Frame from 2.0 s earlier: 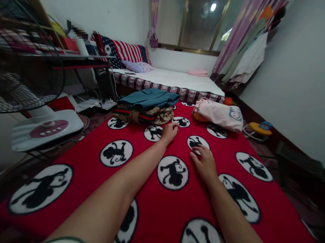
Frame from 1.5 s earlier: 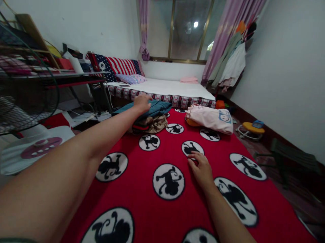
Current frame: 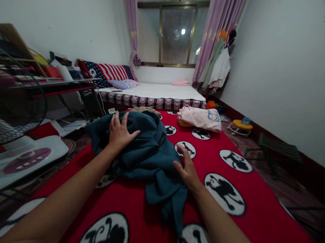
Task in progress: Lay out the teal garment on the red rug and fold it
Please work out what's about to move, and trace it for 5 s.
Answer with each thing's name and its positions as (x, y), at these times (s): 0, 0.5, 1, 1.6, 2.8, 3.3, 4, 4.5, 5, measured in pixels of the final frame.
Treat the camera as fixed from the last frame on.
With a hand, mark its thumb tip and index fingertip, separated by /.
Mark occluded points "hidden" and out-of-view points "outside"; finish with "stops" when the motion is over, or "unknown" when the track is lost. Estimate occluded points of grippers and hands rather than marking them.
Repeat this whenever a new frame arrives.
teal garment: (144, 152) (149, 153) (161, 164) (181, 166) (183, 167) (182, 167) (247, 85) (172, 147) (170, 151)
beige patterned garment with red and green stripes: (144, 110) (144, 110) (144, 110) (135, 122) (133, 117) stops
left hand: (139, 130)/(128, 112) (137, 137)/(137, 133) (189, 201)/(187, 197) (143, 140)/(136, 123) (166, 150)/(167, 137) (171, 174)/(175, 154) (148, 123)/(143, 113) (153, 152)/(153, 136) (141, 166)/(155, 163)
right hand: (175, 161)/(178, 146) (173, 156)/(178, 146) (179, 157)/(178, 155) (202, 151)/(206, 148) (202, 151)/(206, 147) (192, 153)/(198, 143) (212, 119)/(228, 98) (180, 181)/(174, 159) (182, 172)/(180, 170)

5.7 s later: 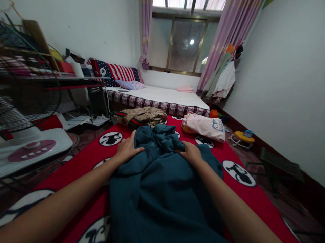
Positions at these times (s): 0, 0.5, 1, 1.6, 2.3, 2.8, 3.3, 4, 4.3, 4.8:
teal garment: (164, 182) (177, 188) (184, 193) (181, 195) (188, 167) (184, 165) (180, 141) (180, 145) (181, 148) (181, 148)
right hand: (177, 150)/(179, 142) (240, 175)/(237, 170) (226, 154)/(226, 147) (198, 172)/(195, 168) (232, 163)/(231, 155) (231, 204)/(224, 200) (235, 147)/(231, 147) (211, 156)/(215, 147) (216, 162)/(223, 153) (218, 165)/(222, 151)

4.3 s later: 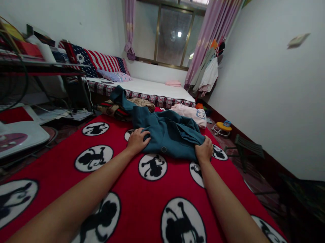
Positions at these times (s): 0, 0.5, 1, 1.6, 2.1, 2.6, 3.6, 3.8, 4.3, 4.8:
teal garment: (168, 134) (168, 134) (172, 134) (169, 138) (169, 143) (173, 158) (162, 166) (165, 167) (164, 168) (166, 165)
left hand: (150, 138)/(150, 134) (149, 137)/(149, 134) (136, 126)/(134, 122) (146, 131)/(144, 124) (138, 144)/(137, 143) (145, 140)/(145, 132) (139, 145)/(143, 131) (128, 149)/(138, 147) (150, 128)/(151, 123) (151, 130)/(142, 119)

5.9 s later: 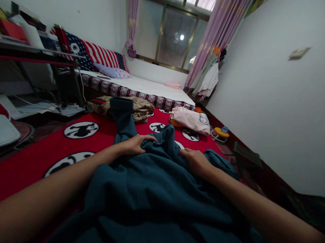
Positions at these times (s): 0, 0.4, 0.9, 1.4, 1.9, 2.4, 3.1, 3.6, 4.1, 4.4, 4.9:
teal garment: (157, 186) (164, 170) (166, 171) (163, 177) (164, 181) (161, 181) (169, 168) (167, 168) (165, 170) (166, 170) (164, 168)
left hand: (147, 152)/(157, 141) (149, 107)/(157, 100) (151, 156)/(152, 150) (123, 224)/(133, 222) outside/(126, 232) outside (171, 159)/(169, 146) (171, 160)/(170, 147) unknown
right hand: (183, 162)/(179, 155) (202, 115)/(205, 104) (199, 161)/(197, 159) (212, 223)/(202, 222) outside/(211, 229) unknown

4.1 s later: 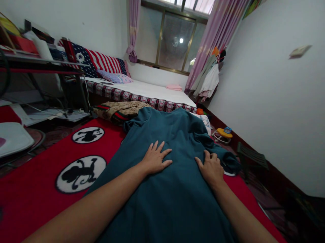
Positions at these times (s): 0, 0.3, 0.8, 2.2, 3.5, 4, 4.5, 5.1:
teal garment: (168, 172) (168, 172) (165, 170) (165, 170) (166, 170) (160, 179) (161, 183) (179, 170)
right hand: (197, 156)/(204, 151) (208, 160)/(204, 156) (180, 148)/(182, 140) (169, 149)/(169, 142) (171, 149)/(169, 145) (172, 148)/(169, 145) (168, 138)/(164, 134) (177, 137)/(180, 133)

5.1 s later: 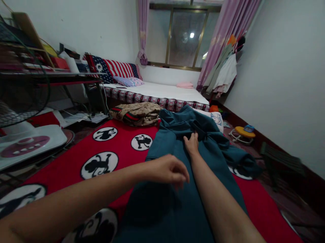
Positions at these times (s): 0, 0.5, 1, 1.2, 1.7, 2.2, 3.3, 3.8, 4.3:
teal garment: (183, 169) (183, 170) (184, 166) (187, 167) (189, 162) (189, 158) (188, 151) (188, 152) (191, 150)
left hand: (182, 179)/(188, 182) (169, 150)/(168, 141) (171, 146)/(171, 136) (177, 155)/(175, 143) (178, 156)/(178, 146) stops
right hand: (185, 137)/(189, 132) (184, 136)/(183, 137) (179, 138)/(178, 136) (181, 143)/(181, 143) (192, 130)/(199, 122) unknown

